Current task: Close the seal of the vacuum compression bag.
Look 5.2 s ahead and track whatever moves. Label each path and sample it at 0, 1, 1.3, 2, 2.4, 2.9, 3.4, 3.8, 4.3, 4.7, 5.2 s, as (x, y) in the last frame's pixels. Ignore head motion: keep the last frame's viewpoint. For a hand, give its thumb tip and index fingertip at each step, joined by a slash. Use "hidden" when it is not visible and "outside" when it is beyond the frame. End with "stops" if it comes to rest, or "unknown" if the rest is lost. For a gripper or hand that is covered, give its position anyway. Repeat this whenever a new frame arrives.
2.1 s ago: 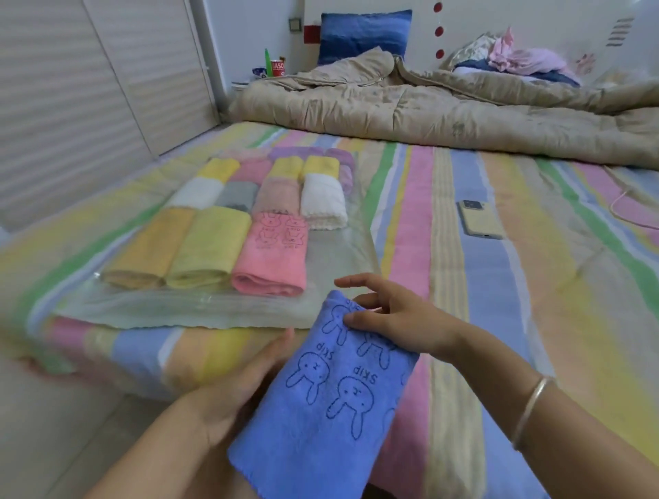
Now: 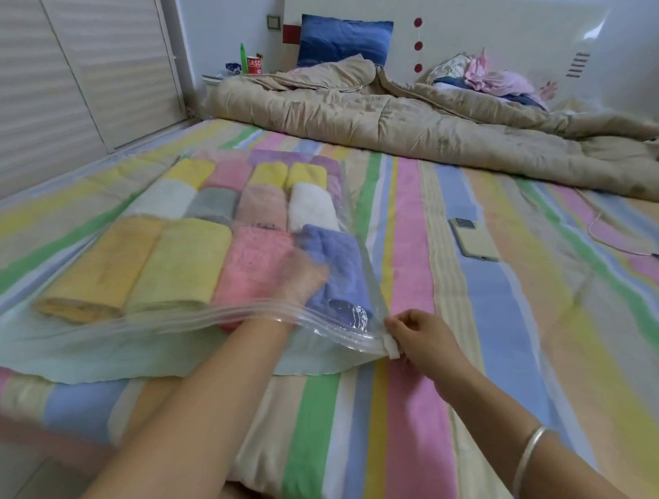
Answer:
blue towel with rabbit print: (335, 270) (371, 298) stops
clear vacuum compression bag: (221, 250) (272, 278) (273, 280) (276, 277) (273, 274) (267, 273) (262, 267) (246, 270) (238, 276) (232, 278) (222, 278)
left hand: (323, 265)/(304, 255) (415, 383)/(399, 421) (441, 362)/(457, 411) (448, 369)/(451, 401) (387, 374)/(384, 401) (387, 377)/(404, 410) (332, 378)/(322, 406) (287, 379)/(276, 416) (251, 387)/(233, 425) (205, 393)/(179, 433) (170, 395)/(140, 436)
right hand: (386, 315)/(387, 331) (439, 349)/(448, 378) (446, 353)/(460, 389) (447, 362)/(448, 395) (447, 361)/(474, 389) (386, 369)/(368, 395) (396, 376)/(399, 400) (355, 357)/(333, 399) (298, 380)/(298, 411) (271, 373)/(261, 424) (206, 380)/(188, 420)

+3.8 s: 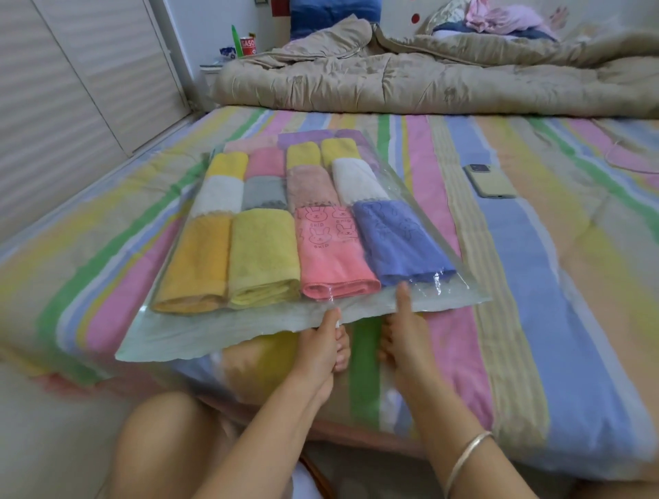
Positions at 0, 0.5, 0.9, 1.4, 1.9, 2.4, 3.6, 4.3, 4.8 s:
clear vacuum compression bag: (295, 223) (290, 229) (286, 231) (278, 232) (271, 233) (271, 236) (262, 237) (252, 240) (291, 220)
left hand: (340, 309)/(337, 333) (312, 318)/(305, 342) (277, 326)/(265, 353) (251, 330)/(238, 356) (177, 341)/(155, 369) (161, 343)/(136, 372) (150, 343)/(125, 375) (217, 340)/(196, 306) (254, 288)/(281, 246)
right hand: (394, 284)/(381, 318) (349, 310)/(354, 330) (327, 304)/(327, 341) (276, 316)/(269, 346) (276, 323)/(272, 349) (278, 321)/(276, 351) (161, 344)/(138, 377) (241, 335)/(250, 340) (389, 286)/(362, 258)

